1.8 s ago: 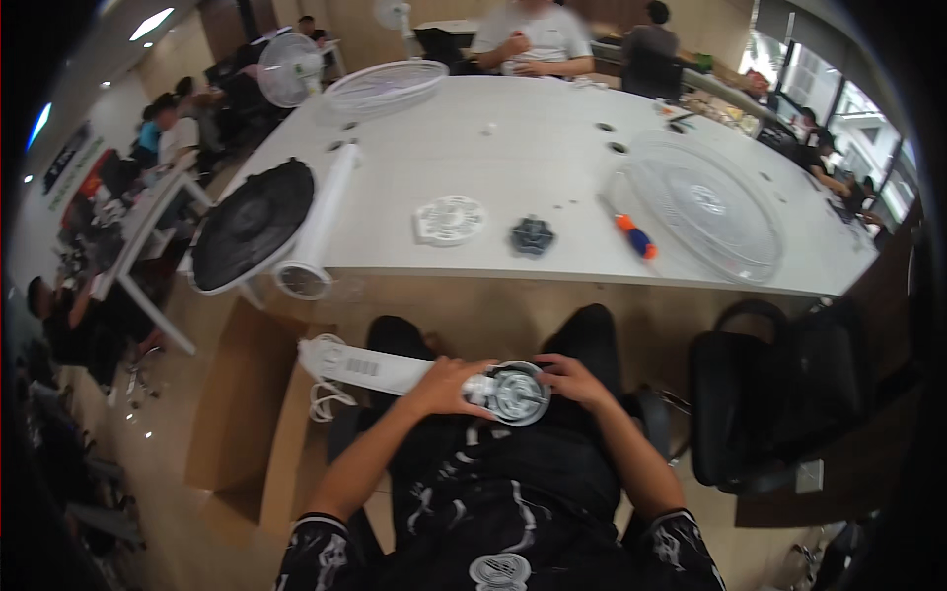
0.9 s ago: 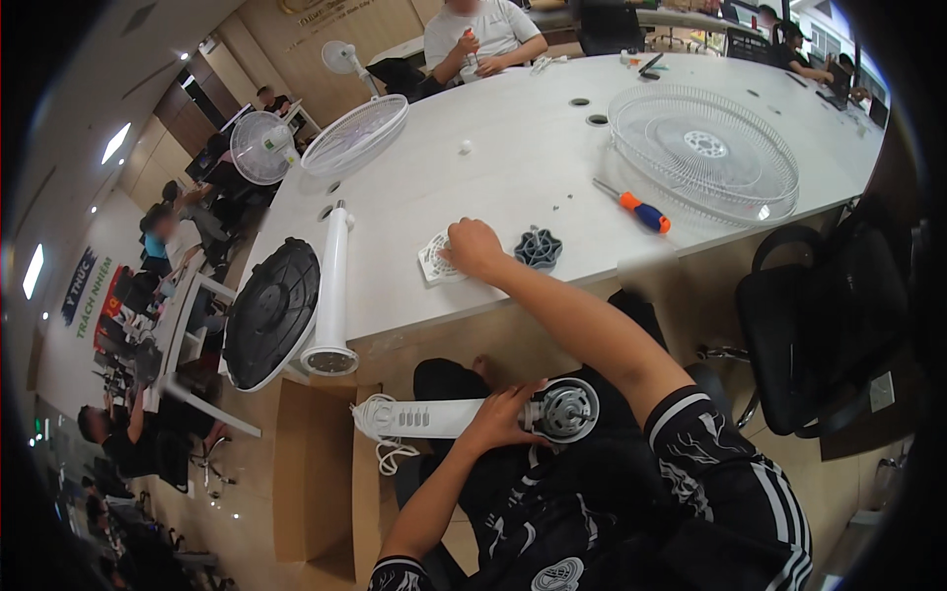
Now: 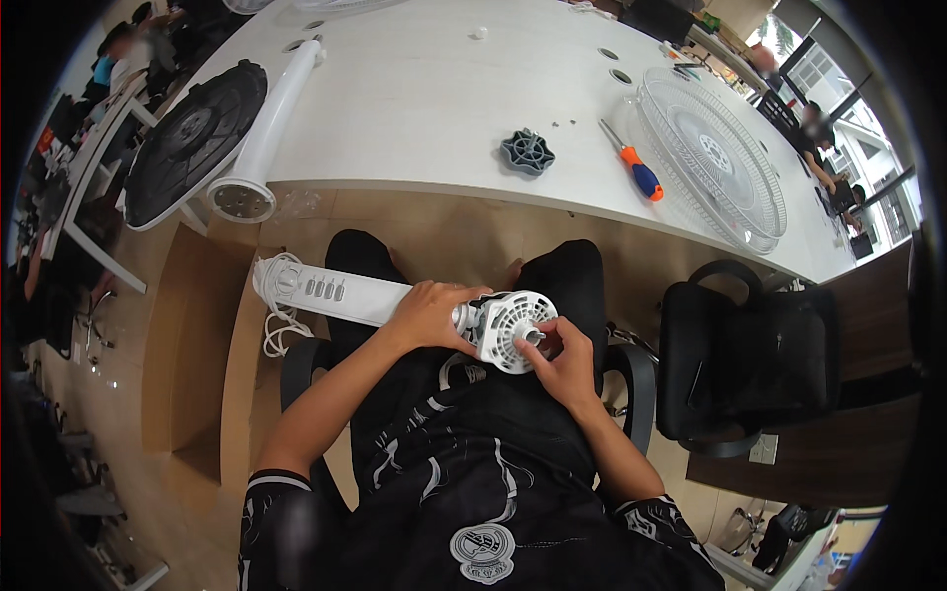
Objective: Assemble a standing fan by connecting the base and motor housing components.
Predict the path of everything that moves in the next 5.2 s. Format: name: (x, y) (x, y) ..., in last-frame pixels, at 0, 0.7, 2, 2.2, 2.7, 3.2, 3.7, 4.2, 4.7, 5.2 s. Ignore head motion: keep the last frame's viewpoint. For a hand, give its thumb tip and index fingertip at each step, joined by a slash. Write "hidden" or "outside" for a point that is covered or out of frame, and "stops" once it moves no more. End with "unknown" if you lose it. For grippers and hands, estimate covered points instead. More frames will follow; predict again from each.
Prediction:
white round slotted motor cover: (518, 331) (505, 320) (496, 324) (499, 323) (501, 327) (494, 333) stops
dark star-shaped knob bolt: (527, 152) (527, 152) (527, 152) (527, 152) (527, 152) (527, 152) (527, 152) (527, 152) (527, 152) (467, 132)
small metal screw: (573, 123) (573, 123) (573, 123) (573, 123) (573, 123) (573, 123) (582, 125) (478, 259) hidden hidden
left hand: (479, 355)/(485, 293) (473, 350)/(477, 287) (469, 352)/(489, 294) (469, 351)/(490, 296) (477, 353)/(487, 299) (475, 364)/(487, 297) (464, 319)/(462, 267) (467, 258)/(484, 257) (435, 260)/(444, 269) (435, 263)/(445, 264)
right hand: (521, 340)/(539, 334) (504, 329)/(526, 319) (499, 334)/(517, 321) (502, 338)/(517, 321) (588, 180)/(593, 167) (577, 132)/(581, 117) (586, 132)/(587, 131) (485, 273)/(486, 256) (504, 191)/(528, 161) (458, 152)/(479, 133)

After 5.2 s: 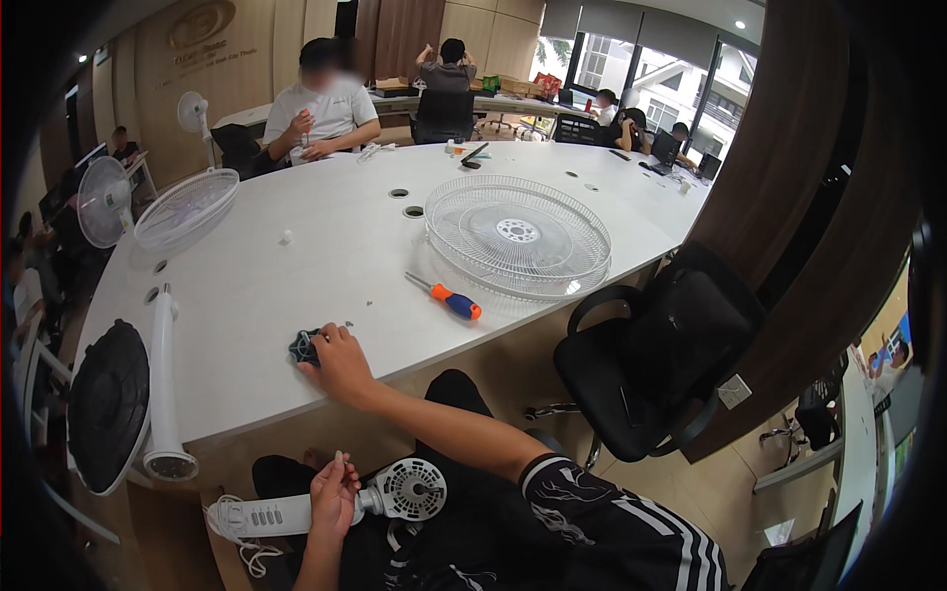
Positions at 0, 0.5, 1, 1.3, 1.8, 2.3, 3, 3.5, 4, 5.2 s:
white fan motor housing with control column: (323, 511) (323, 511) (323, 511) (323, 511) (323, 511) (323, 511) (323, 511) (323, 511) (323, 511) (344, 505)
orange and blue screwdriver: (444, 295) (444, 295) (453, 288) (454, 285) (417, 344) (377, 485) (379, 482) (380, 487) (431, 432) (363, 469)
dark star-shaped knob bolt: (306, 347) (299, 326) stops
small metal screw: hidden hidden hidden hidden hidden (314, 459) (314, 456) (318, 468) (355, 404) hidden
left hand: (336, 461)/(345, 457) (350, 469)/(352, 462) (351, 467)/(354, 460) (352, 468)/(354, 461) (320, 458)/(323, 453) (303, 458)/(307, 452) (305, 456)/(310, 452) (311, 466)/(310, 459) (387, 515)/(359, 490) (353, 481)/(334, 462)
right hand: (308, 365)/(316, 342) (391, 304)/(402, 284) (452, 307)/(454, 288) (452, 298)/(457, 287) (437, 370)/(435, 343) (410, 499)/(393, 471) (411, 499)/(395, 472) (411, 496)/(397, 473) (462, 451)/(457, 427) (428, 524)/(404, 456)

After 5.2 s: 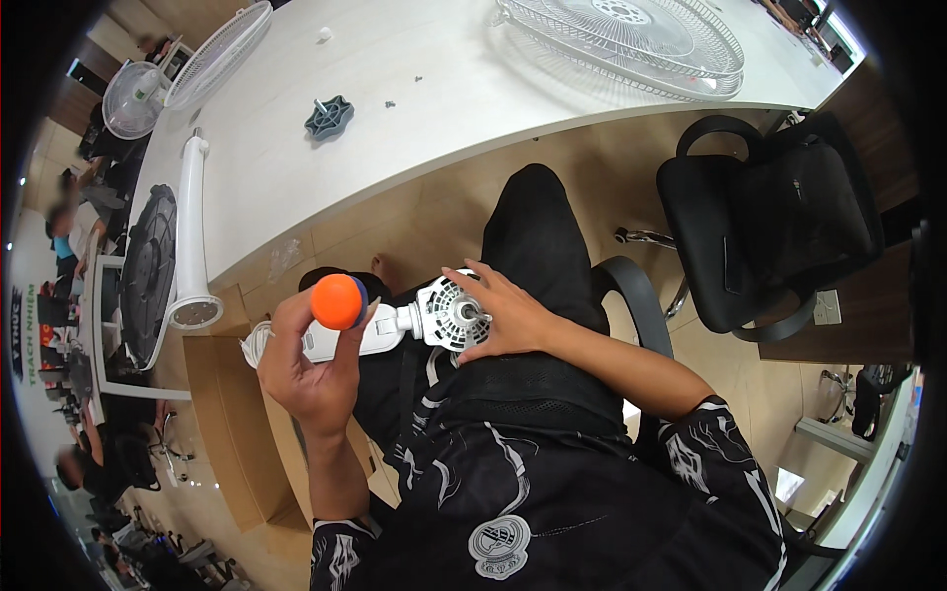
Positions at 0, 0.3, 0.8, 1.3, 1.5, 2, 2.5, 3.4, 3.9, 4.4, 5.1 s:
white fan motor housing with control column: (376, 328) (371, 325) (370, 325) (368, 328) (369, 327) (370, 328) (371, 324) (371, 321) (370, 311) stops
white round slotted motor cover: (457, 312) (450, 305) (447, 296) (450, 300) (451, 299) (453, 302) (453, 299) (454, 297) (448, 279) (445, 275) (452, 286)
orange and blue screwdriver: (343, 301) (340, 294) (351, 290) (377, 292) (378, 290) (367, 288) (356, 278) (352, 285) (347, 273) (359, 275) (380, 273)
left hand: (355, 310)/(323, 287) (360, 304)/(329, 283) (369, 299)/(341, 277) (397, 305)/(366, 276) (397, 304)/(367, 275) (388, 299)/(358, 275) (378, 289)/(346, 264) (362, 291)/(339, 271) (357, 277)/(334, 264) (367, 279)/(345, 263) (396, 278)/(369, 260)
right hand: (470, 359)/(452, 269) (468, 348)/(445, 261) (454, 343)/(444, 254) (467, 345)/(449, 259) (466, 345)/(449, 259) (471, 342)/(448, 259) (469, 340)/(453, 265) (469, 337)/(455, 262) (466, 318)/(450, 238) (458, 318)/(451, 239) (459, 325)/(453, 246)

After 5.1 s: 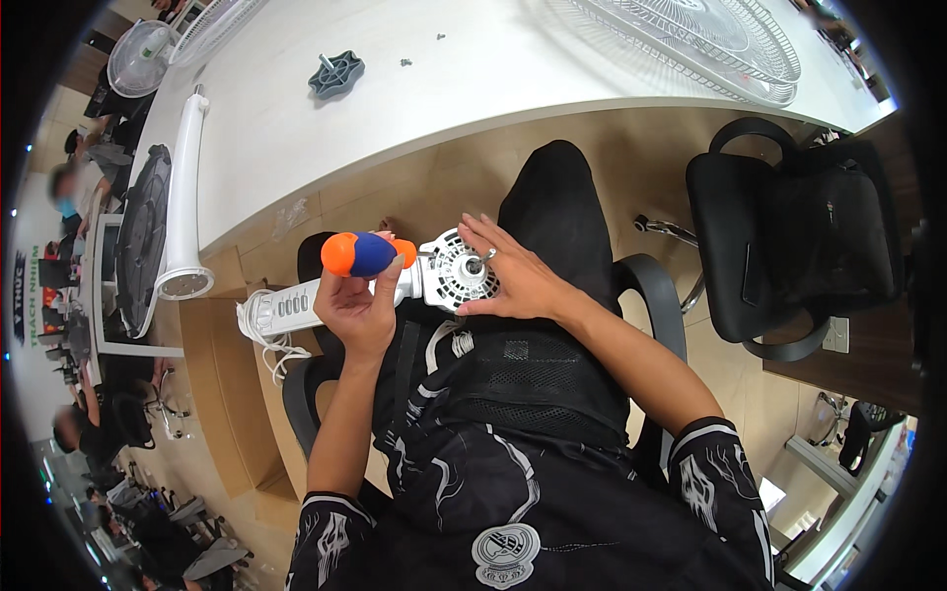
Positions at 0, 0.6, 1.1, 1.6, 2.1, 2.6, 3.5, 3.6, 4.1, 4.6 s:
white round slotted motor cover: (460, 270) (463, 270) (461, 275) (458, 277) (458, 277) (460, 279) (460, 281) (460, 283) (465, 294) (473, 305)
orange and blue screwdriver: (380, 254) (386, 250) (402, 266) (406, 272) (416, 274) (427, 278) (430, 283) (434, 288) (458, 262) (466, 279)
left hand: (398, 262)/(369, 239) (395, 254)/(375, 238) (415, 274)/(390, 252) (423, 281)/(400, 258) (434, 288)/(407, 256) (444, 292)/(421, 265) (447, 297)/(427, 270) (448, 300)/(431, 272) (465, 281)/(456, 243) (468, 296)/(458, 258)
right hand: (465, 312)/(465, 225) (458, 316)/(465, 226) (456, 321)/(466, 230) (455, 323)/(463, 233) (457, 324)/(463, 234) (461, 324)/(468, 234) (462, 330)/(468, 240) (462, 330)/(467, 239) (463, 332)/(465, 234) (466, 308)/(444, 241)

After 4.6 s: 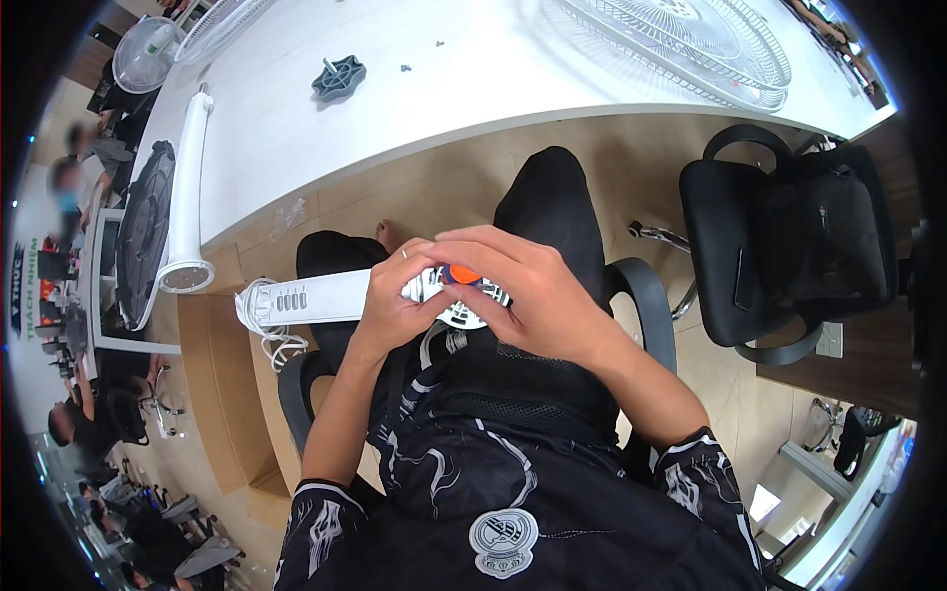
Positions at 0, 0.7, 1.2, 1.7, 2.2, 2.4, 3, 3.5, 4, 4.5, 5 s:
white fan motor housing with control column: (365, 294) (355, 294) (351, 293) (350, 293) (346, 295) (344, 294) (341, 296) (340, 295) (342, 294) stops
orange and blue screwdriver: (460, 275) (454, 280) (460, 275) (472, 272) (462, 275) (473, 275) (462, 286) (456, 287) (471, 285) stops
left hand: (463, 293)/(453, 256) (448, 321)/(440, 253) (448, 324)/(440, 253) (450, 329)/(440, 257) (445, 322)/(442, 257) (450, 325)/(442, 254) (452, 325)/(442, 255) (459, 333)/(443, 251) (460, 335)/(444, 250) (453, 335)/(443, 251) (451, 329)/(443, 253)
right hand: (460, 302)/(440, 237) (472, 294)/(446, 252) (469, 285)/(460, 248) (477, 278)/(481, 242) (467, 285)/(474, 241) (486, 287)/(488, 249) (476, 298)/(481, 258) (460, 288)/(470, 244) (481, 289)/(490, 250) (473, 305)/(481, 263) (479, 301)/(480, 266)

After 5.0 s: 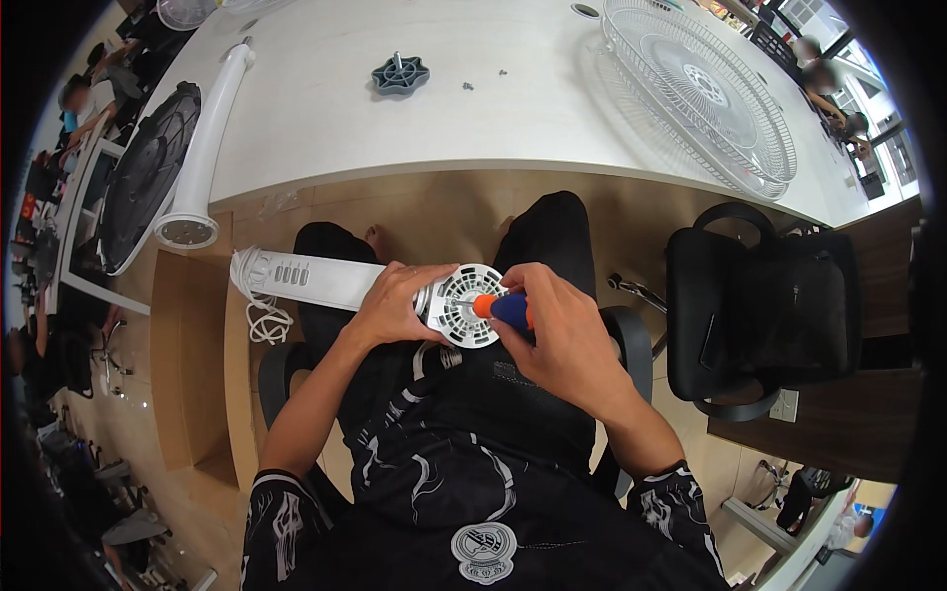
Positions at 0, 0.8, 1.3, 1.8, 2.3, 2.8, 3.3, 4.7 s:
white fan motor housing with control column: (367, 288) (364, 291) (363, 290) (362, 285) (365, 284) (367, 286) (364, 316) (361, 322)
orange and blue screwdriver: (499, 307) (495, 314) (488, 310) (484, 311) (490, 306) (530, 286) (550, 280) (601, 241)
left hand: (447, 344)/(454, 270) (449, 350)/(455, 273) (442, 342)/(456, 275) (447, 348)/(452, 273) (448, 349)/(454, 272) (383, 330)/(386, 259) (397, 352)/(381, 298) (496, 79)/(490, 76)
right hand: (502, 320)/(513, 288) (495, 314)/(517, 284) (491, 316)/(506, 285) (481, 319)/(503, 289) (486, 315)/(508, 282) (538, 292)/(571, 268) (578, 274)/(594, 266) (590, 264)/(607, 248)

